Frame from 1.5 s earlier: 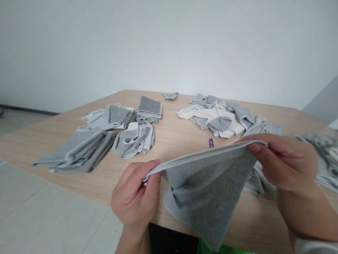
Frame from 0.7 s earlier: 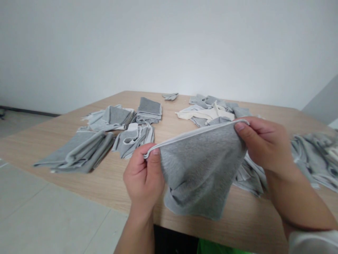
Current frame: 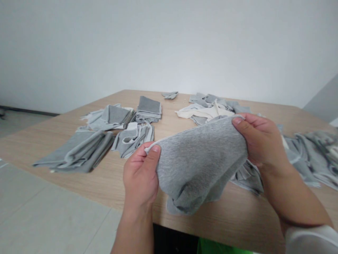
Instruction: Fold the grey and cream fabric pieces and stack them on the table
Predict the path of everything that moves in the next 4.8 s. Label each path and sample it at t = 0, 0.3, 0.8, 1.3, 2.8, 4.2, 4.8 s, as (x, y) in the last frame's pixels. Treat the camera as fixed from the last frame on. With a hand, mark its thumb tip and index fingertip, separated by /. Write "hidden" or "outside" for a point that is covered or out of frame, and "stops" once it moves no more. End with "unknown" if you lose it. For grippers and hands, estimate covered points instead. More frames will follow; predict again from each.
grey rectangular fabric piece: (200, 162) (200, 172) (198, 168) (183, 203) (195, 170) (211, 143) (212, 139)
left hand: (159, 146)/(160, 145) (155, 147)/(155, 146) (164, 151)/(163, 148) (181, 161)/(188, 158) (176, 175)/(179, 176) (197, 203)/(196, 190) (198, 193)/(196, 182)
right hand: (232, 119)/(228, 125) (237, 120)/(231, 124) (228, 125)/(221, 132) (194, 170)/(185, 148) (213, 116)/(211, 117) (231, 95)/(226, 98) (233, 91)/(229, 95)

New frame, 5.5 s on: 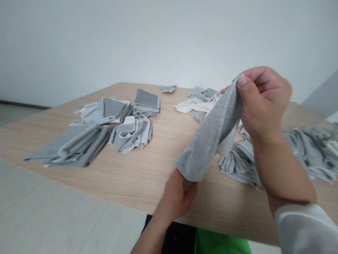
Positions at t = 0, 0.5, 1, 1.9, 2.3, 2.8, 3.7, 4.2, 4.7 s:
grey rectangular fabric piece: (213, 133) (207, 140) (199, 142) (178, 158) (182, 157) (180, 162) (173, 167) (173, 168) (176, 162)
left hand: (194, 182)/(190, 162) (170, 182)/(167, 157) (145, 171)/(141, 154) (114, 173)/(97, 173) (105, 178)/(87, 175) (109, 167)/(96, 162) (141, 167)/(136, 162) (150, 165)/(139, 157) (150, 166)/(142, 158)
right hand: (242, 80)/(233, 81) (242, 79)/(239, 85) (245, 81)/(241, 88) (232, 111)/(231, 110) (244, 109)/(245, 110) (228, 111)/(227, 111) (186, 127)/(187, 124) (182, 132)/(181, 133) (157, 222)/(164, 197)

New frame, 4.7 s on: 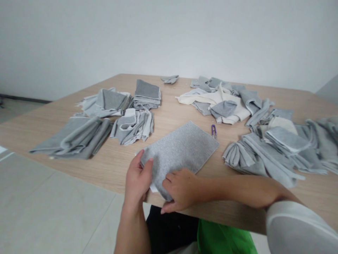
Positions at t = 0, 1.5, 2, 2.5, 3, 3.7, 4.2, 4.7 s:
grey rectangular fabric piece: (178, 155) (180, 151) (179, 151) (179, 153) (177, 153) (184, 163) (183, 161) (190, 158)
left hand: (152, 158)/(143, 150) (158, 181)/(158, 173) (159, 190)/(163, 184) (163, 190)/(164, 187) (161, 193)/(164, 178) (159, 192)/(165, 186) (162, 189)/(169, 183) (160, 186)/(168, 180)
right hand: (160, 213)/(166, 189) (166, 177)/(167, 178) (166, 178)/(167, 179) (161, 198)/(166, 190) (169, 192)/(166, 194) (179, 192)/(181, 178) (178, 245)/(173, 185) (208, 188)/(201, 189)

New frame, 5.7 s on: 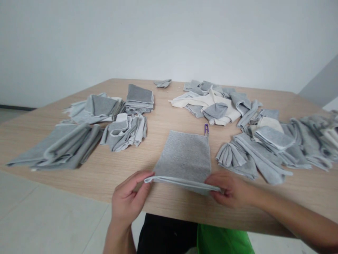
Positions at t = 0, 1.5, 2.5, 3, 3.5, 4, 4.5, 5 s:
grey rectangular fabric piece: (185, 161) (188, 157) (188, 157) (187, 163) (183, 165) (184, 164) (183, 165) (170, 160)
left hand: (150, 183)/(154, 176) (171, 171)/(172, 164) (171, 172)/(171, 163) (169, 175)/(171, 165) (166, 173)/(170, 161) (164, 167)/(165, 173) (158, 164)/(148, 156) (177, 188)/(179, 178)

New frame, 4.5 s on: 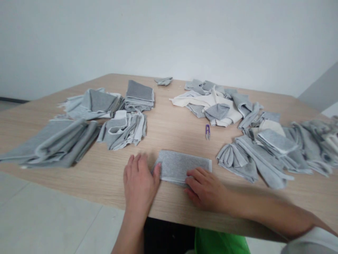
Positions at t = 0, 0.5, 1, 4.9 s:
grey rectangular fabric piece: (184, 167) (171, 161) (165, 131) (158, 110)
left hand: (158, 166)/(148, 157) (179, 191)/(180, 180) (178, 194)/(176, 184) unknown
right hand: (187, 190)/(186, 185) (177, 177)/(169, 160) (173, 130)/(168, 129) unknown

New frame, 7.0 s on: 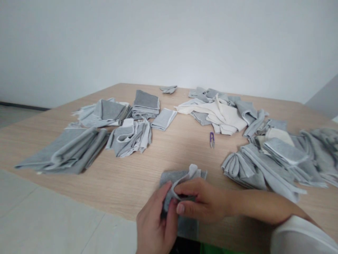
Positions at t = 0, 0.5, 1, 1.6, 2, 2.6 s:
grey fabric piece with pale lining: (182, 198) (178, 203) (181, 198) (183, 198) (175, 197) (178, 200)
left hand: (174, 205)/(171, 185) (150, 198)/(151, 193) (167, 205)/(173, 207) (182, 190)/(182, 185) (191, 211)/(205, 196) (185, 200)/(198, 190)
right hand: (177, 214)/(186, 213) (193, 190)/(192, 186) (195, 166)/(197, 169) (194, 164)/(187, 163) (191, 169)/(182, 174) (198, 171)/(196, 171)

